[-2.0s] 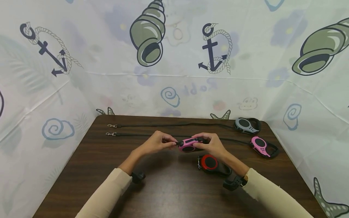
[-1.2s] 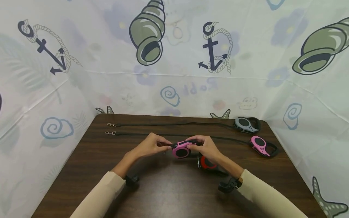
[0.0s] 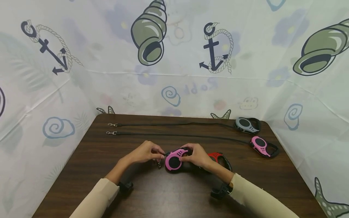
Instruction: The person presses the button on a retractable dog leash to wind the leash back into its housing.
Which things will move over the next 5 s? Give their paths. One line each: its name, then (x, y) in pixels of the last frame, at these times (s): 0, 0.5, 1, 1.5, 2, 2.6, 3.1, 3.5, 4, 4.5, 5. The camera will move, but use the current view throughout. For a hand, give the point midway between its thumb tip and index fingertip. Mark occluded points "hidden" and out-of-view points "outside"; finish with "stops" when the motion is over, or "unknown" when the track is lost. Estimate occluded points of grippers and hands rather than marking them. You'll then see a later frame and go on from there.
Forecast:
left hand: (160, 157) (160, 156) (161, 157) (160, 153) (151, 144) (134, 138) (124, 135) (120, 134) (118, 134) stops
right hand: (175, 154) (176, 153) (175, 153) (178, 152) (189, 150) (208, 147) (224, 147) (237, 148) (252, 150) (259, 152) (257, 152)

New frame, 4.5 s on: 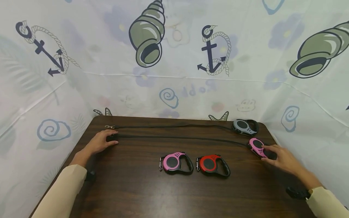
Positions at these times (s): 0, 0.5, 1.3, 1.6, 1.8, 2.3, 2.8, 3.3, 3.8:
pink retractable dog leash: (260, 148) (259, 148) (259, 148) (259, 148) (260, 148) (261, 147) (263, 144) (265, 145) (267, 144)
left hand: (114, 137) (113, 137) (112, 138) (111, 138) (111, 138) (111, 138) (109, 139) (108, 139) (107, 141)
right hand: (257, 154) (255, 153) (255, 153) (255, 153) (257, 153) (259, 149) (261, 142) (266, 142) (268, 140)

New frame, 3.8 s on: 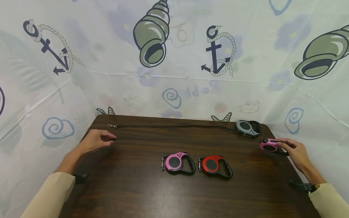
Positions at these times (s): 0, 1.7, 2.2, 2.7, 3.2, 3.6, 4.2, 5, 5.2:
pink retractable dog leash: (272, 146) (273, 150) (275, 150) (272, 149) (269, 147) (264, 145) (257, 142) (247, 141) (244, 141)
left hand: (110, 140) (105, 136) (105, 136) (106, 135) (108, 135) (110, 135) (115, 134) (122, 133) (123, 133)

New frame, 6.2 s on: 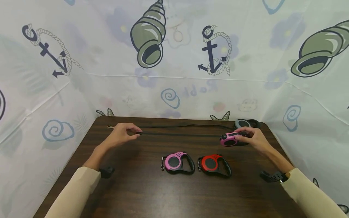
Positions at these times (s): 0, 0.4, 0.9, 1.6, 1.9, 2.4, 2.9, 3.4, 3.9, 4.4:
pink retractable dog leash: (232, 139) (229, 140) (223, 141) (216, 139) (213, 139) (209, 138) (204, 139) (202, 139) (203, 137) (206, 138)
left hand: (136, 134) (141, 134) (146, 135) (156, 135) (161, 134) (167, 134) (174, 136) (182, 137) (188, 135) (190, 135)
right hand: (231, 135) (226, 136) (222, 136) (215, 135) (212, 134) (208, 133) (203, 135) (201, 135) (201, 132) (204, 131)

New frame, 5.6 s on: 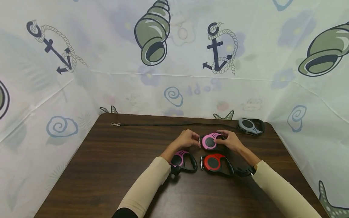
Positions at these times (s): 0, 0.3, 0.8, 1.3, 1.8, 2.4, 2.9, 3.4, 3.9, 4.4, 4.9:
left hand: (196, 141) (195, 143) (192, 142) (173, 135) (148, 128) (128, 125) (122, 125) (118, 127) (117, 129) (115, 132) (114, 132)
right hand: (210, 136) (211, 137) (214, 138) (228, 134) (241, 132) (245, 130) (245, 130) (247, 132) (248, 133) (249, 133) (251, 132)

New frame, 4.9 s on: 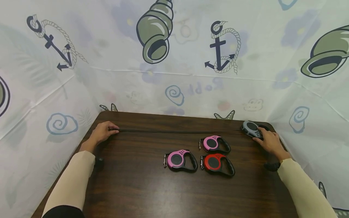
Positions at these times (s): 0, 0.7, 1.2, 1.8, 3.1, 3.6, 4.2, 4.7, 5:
gray retractable dog leash: (254, 130) (255, 130) (259, 130) (263, 133) (270, 144) stops
left hand: (114, 130) (113, 126) (112, 126) (112, 130) (107, 128) stops
right hand: (251, 133) (253, 132) (256, 130) (262, 131) (271, 136) stops

